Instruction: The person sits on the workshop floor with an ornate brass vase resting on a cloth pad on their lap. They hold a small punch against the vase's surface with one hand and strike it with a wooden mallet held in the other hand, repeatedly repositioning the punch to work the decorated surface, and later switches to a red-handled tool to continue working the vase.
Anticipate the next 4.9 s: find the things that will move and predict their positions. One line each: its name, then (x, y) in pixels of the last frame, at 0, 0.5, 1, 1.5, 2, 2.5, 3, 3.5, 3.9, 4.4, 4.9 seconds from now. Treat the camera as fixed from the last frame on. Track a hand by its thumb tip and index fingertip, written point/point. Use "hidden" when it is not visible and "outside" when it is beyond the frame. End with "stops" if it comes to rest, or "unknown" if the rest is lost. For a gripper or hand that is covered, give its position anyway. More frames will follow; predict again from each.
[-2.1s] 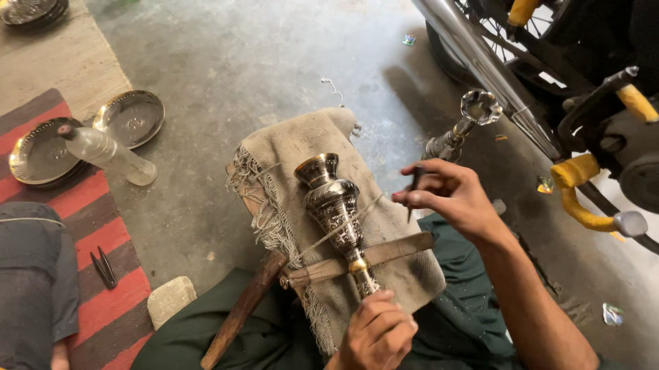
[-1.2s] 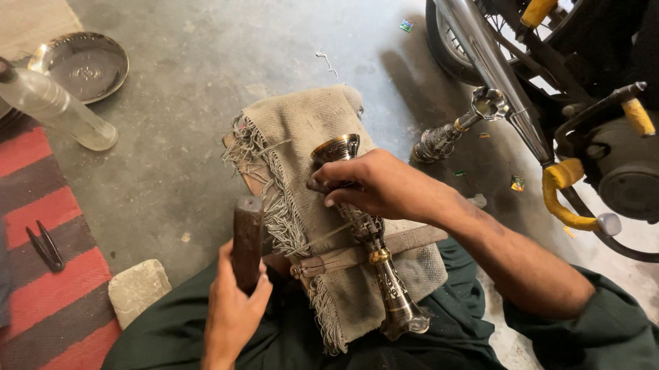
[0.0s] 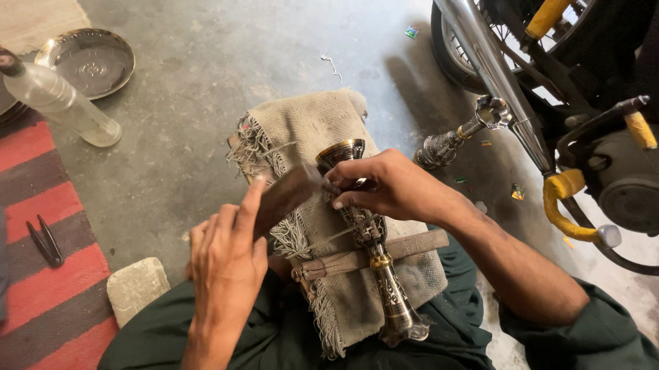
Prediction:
wooden mallet stick with a red side: (263, 214) (252, 214) (242, 204) (231, 215) (228, 205) (228, 217) (205, 215) (211, 211) (211, 212) (212, 205) (208, 196)
small metal punch: (333, 188) (328, 189) (321, 193) (315, 202) (309, 205) (301, 212) (292, 215) (285, 219) (280, 222) (276, 221) (275, 224)
left hand: (260, 239)/(250, 176) (247, 238)/(245, 172) (233, 237)/(232, 167) (222, 235)/(228, 168) (216, 238)/(223, 166) (197, 245)/(224, 171) (175, 244)/(205, 171) (164, 249)/(201, 171) (158, 247)/(199, 172) (145, 247)/(198, 170) (144, 238)/(199, 158)
right hand: (339, 203)/(328, 181) (336, 208)/(325, 187) (327, 215)/(319, 196) (320, 222)/(311, 205) (311, 226)/(308, 209) (305, 231)/(299, 213) (298, 236)/(289, 215) (290, 240)/(279, 221) (284, 241)/(275, 225) (279, 241)/(268, 224) (276, 239)/(266, 221)

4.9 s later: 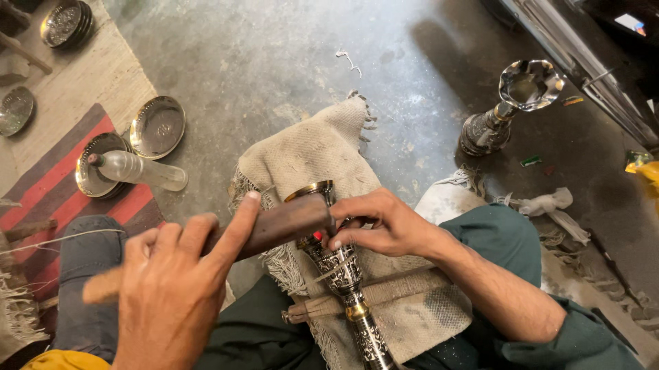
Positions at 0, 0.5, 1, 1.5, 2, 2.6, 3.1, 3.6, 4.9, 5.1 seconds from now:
ornate engraved brass vase: (344, 277) (344, 277) (344, 277) (351, 219) (347, 221) (364, 250) stops
wooden mallet stick with a red side: (221, 247) (224, 276) (336, 328) (352, 343) (352, 343) (352, 343) (344, 319) (340, 307) (302, 268) (299, 272)
small metal punch: (332, 230) (444, 149) (421, 290) (417, 242) (420, 228) (494, 200) (412, 150) (337, 184) (349, 183) (350, 184)
cloth-wrapped wooden support bar: (369, 294) (369, 294) (369, 294) (383, 235) (402, 246) (396, 240) (395, 302) stops
left hand: (224, 261)/(242, 193) (231, 304)/(214, 248) (301, 324)/(300, 288) (350, 215)/(339, 191) (375, 232)/(357, 209) (326, 205)/(318, 177) (388, 300)/(365, 279) (358, 312)/(337, 292) (335, 244)/(288, 212) (333, 245)/(284, 217)
right hand: (335, 244)/(323, 228) (425, 166)/(427, 158) (418, 306)/(414, 279) (409, 241)/(408, 243) (411, 230)/(407, 219) (468, 197)/(486, 204) (419, 155)/(400, 146) (359, 191)/(345, 183) (370, 191)/(344, 181) (371, 191)/(344, 181)

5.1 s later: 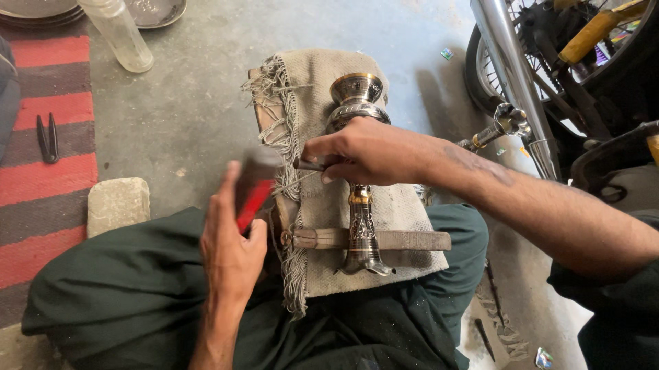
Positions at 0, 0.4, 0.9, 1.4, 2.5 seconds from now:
small metal punch: (310, 165) (307, 166) (305, 169) (296, 168) (295, 171)
left hand: (256, 219)/(227, 163) (253, 217)/(222, 160) (248, 217)/(225, 161) (238, 219)/(209, 160) (225, 225)/(205, 161)
right hand: (326, 181)/(306, 161) (323, 182)/(306, 163) (319, 186)/(308, 167) (312, 189)/(297, 168) (304, 191)/(301, 173)

